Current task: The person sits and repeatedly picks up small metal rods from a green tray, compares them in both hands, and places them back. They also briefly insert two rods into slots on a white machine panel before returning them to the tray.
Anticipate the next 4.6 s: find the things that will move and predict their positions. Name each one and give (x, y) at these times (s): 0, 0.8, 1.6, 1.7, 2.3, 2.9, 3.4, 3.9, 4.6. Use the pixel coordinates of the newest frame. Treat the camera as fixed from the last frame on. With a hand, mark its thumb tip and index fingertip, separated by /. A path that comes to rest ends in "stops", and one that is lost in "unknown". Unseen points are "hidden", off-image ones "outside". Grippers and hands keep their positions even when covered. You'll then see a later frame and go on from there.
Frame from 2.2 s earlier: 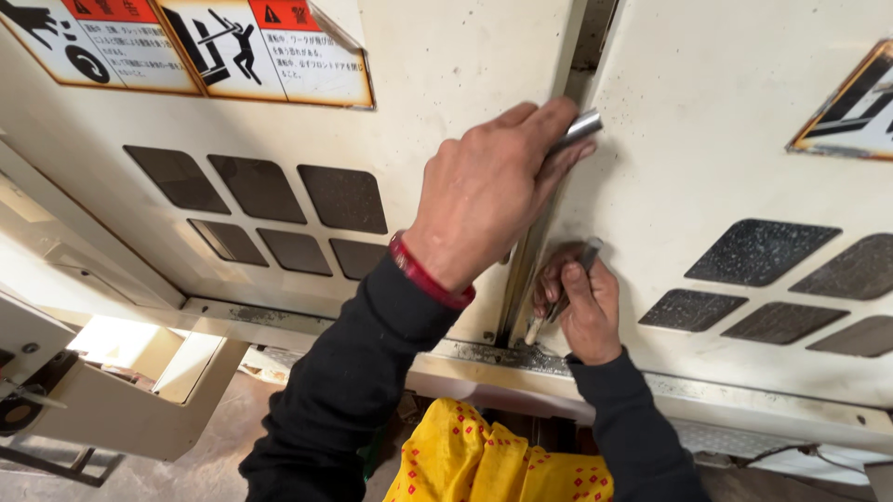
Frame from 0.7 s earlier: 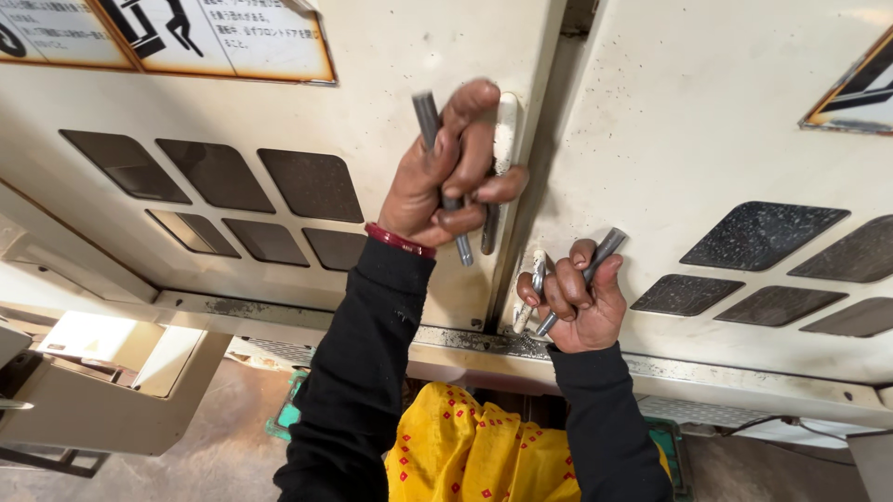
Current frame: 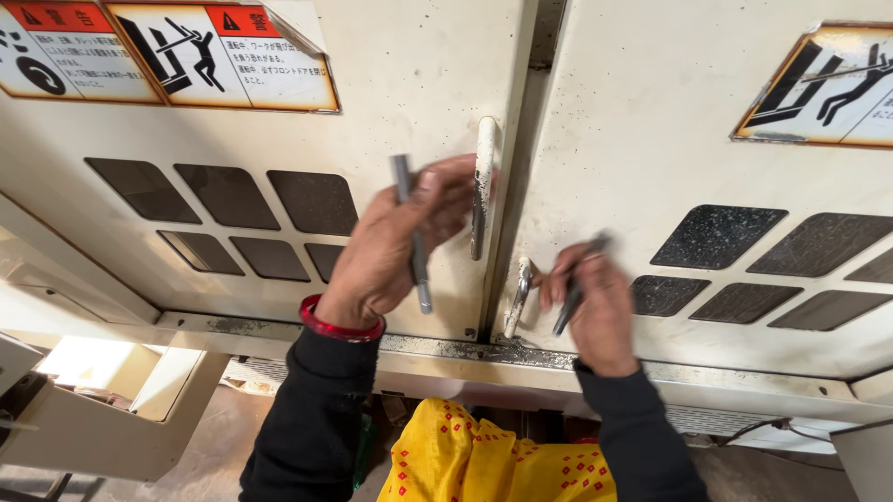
steel rod with stepped end: (413, 234) (459, 235) (457, 261) (448, 275) (464, 328) (503, 330) (496, 214) (474, 212) (478, 214)
steel rod with stepped end: (580, 283) (622, 249) (532, 314) (509, 336) (551, 356) (551, 335) (551, 318) (552, 307) (557, 313)
cream sliding machine door with speckled windows: (705, 181) (705, 181) (705, 181) (705, 181) (705, 181) (705, 181) (705, 181) (689, 202) (689, 202)
left hand: (430, 174)/(474, 171) (451, 199)/(517, 221) (430, 206)/(490, 187) (424, 217)/(477, 198) (490, 342)/(508, 336) (529, 334)/(538, 319) (526, 227)/(551, 220) (502, 226)/(533, 218) (502, 232)/(533, 231)
right hand: (597, 251)/(559, 265) (602, 280)/(593, 262) (478, 330)/(490, 305) (475, 349)/(468, 331) (523, 361)/(524, 338) (500, 365)/(493, 355) (521, 307)/(509, 278) (515, 298)/(502, 307) (515, 300)/(506, 306)

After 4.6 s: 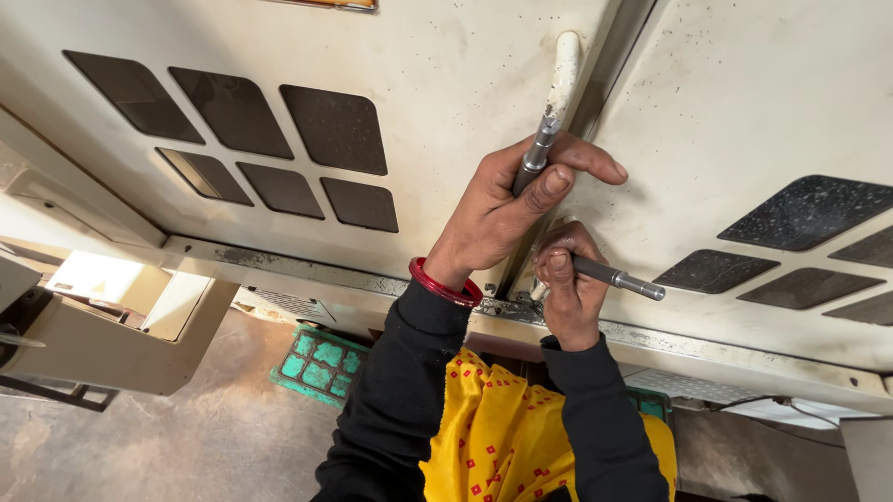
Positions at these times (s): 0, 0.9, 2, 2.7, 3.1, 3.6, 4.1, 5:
steel rod with stepped end: (533, 158) (511, 167) (434, 152) (401, 149) (406, 151) (423, 152) stops
steel rod with stepped end: (603, 273) (601, 274) (623, 278) (623, 277) (623, 276) (620, 274) (618, 277) (614, 280)
cream sliding machine door with long white handle: (307, 75) (303, 77) (262, 65) (236, 64) (238, 65) (246, 66) stops
cream sliding machine door with speckled windows: (818, 151) (817, 152) (858, 157) stops
left hand: (562, 180)/(595, 180) (535, 186)/(579, 183) (462, 162)/(498, 155) (428, 152)/(468, 149) (435, 152)/(470, 149) (453, 152)/(480, 152) (462, 157)/(493, 155) (461, 157)/(489, 156)
right hand: (558, 256)/(545, 262) (557, 254)/(542, 260) (581, 256)/(565, 261) (582, 256)/(566, 262) (583, 255)/(567, 260) (581, 252)/(566, 260) (577, 257)/(562, 259) (573, 254)/(559, 259)

